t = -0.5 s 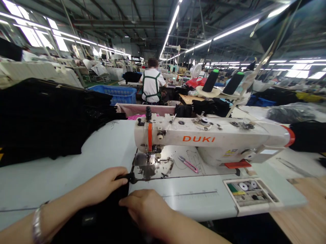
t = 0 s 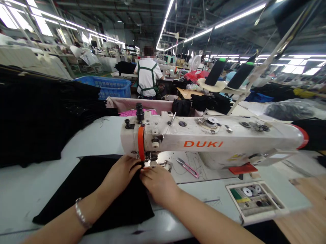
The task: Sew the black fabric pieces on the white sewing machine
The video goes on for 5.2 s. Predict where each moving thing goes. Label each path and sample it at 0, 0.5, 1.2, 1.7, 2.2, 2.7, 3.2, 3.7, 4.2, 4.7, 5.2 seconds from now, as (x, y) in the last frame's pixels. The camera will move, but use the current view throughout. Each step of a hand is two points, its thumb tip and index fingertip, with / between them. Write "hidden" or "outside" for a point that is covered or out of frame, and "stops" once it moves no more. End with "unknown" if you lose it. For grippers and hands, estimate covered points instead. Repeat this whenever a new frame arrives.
black fabric piece with zipper and label: (97, 191) (96, 187) (97, 188) (98, 186) (97, 190) (96, 189) (97, 189) (97, 189) (98, 184) stops
left hand: (139, 164)/(142, 163) (135, 171)/(143, 169) (139, 171)/(144, 166) (130, 236)/(139, 185) (140, 208)/(147, 179) (140, 202)/(147, 181) (138, 204)/(147, 182) (136, 221)/(146, 181) unknown
right hand: (144, 181)/(141, 180) (143, 181)/(140, 181) (144, 181)/(139, 180) (171, 189)/(154, 181) (168, 178)/(158, 175) (161, 158)/(161, 160) (161, 163)/(160, 163) (156, 168)/(153, 169) (147, 224)/(141, 207) (143, 222)/(137, 217) (141, 219)/(137, 219)

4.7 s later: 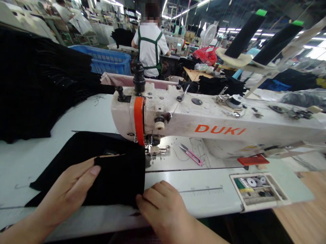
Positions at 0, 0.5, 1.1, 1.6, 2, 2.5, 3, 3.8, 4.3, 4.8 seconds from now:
black fabric piece with zipper and label: (94, 169) (93, 169) (94, 161) (95, 160) (94, 159) (97, 157) (97, 156) (101, 135) (103, 126) (78, 151)
left hand: (103, 167)/(116, 160) (126, 192)/(146, 176) (132, 176)/(144, 164) (124, 188)/(143, 177) (134, 189)/(144, 172) (127, 189)/(141, 189) (125, 191)/(140, 194) (132, 158)/(142, 160) (137, 145)/(142, 147) (130, 158)/(137, 156)
right hand: (140, 207)/(135, 201) (139, 204)/(134, 203) (139, 193)/(134, 190) (138, 199)/(137, 201) (140, 200)/(138, 204) (144, 200)/(138, 199) (146, 199)/(140, 199) (148, 171)/(144, 162) (147, 163)/(144, 156) (156, 160)/(155, 161)

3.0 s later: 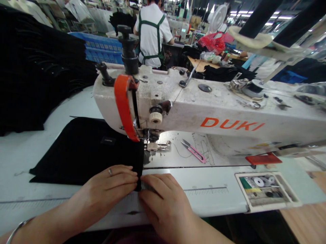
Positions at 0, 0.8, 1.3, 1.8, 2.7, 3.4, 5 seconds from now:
black fabric piece with zipper and label: (91, 152) (96, 129) (98, 119) (70, 146) (98, 192) (90, 198) (98, 181)
left hand: (122, 188)/(138, 191) (130, 153)/(141, 156) (136, 140)/(142, 142) (128, 154)/(135, 152) (124, 169)/(139, 153) outside/(123, 224) (116, 236)/(128, 232)
right hand: (143, 198)/(138, 196) (147, 167)/(142, 158) (147, 158)/(144, 152) (156, 155)/(154, 157) (147, 166)/(139, 162) outside (124, 239)/(123, 230)

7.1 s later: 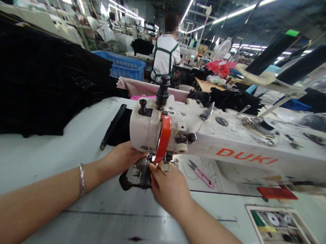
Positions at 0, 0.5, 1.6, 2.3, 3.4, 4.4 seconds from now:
black fabric piece with zipper and label: (125, 132) hidden (94, 195) (106, 167) (112, 149) (116, 140)
right hand: (155, 174)/(150, 169) (165, 170)/(161, 168) (153, 217)/(155, 230) (146, 191)/(146, 179) (154, 174)/(150, 175) (156, 168)/(150, 168)

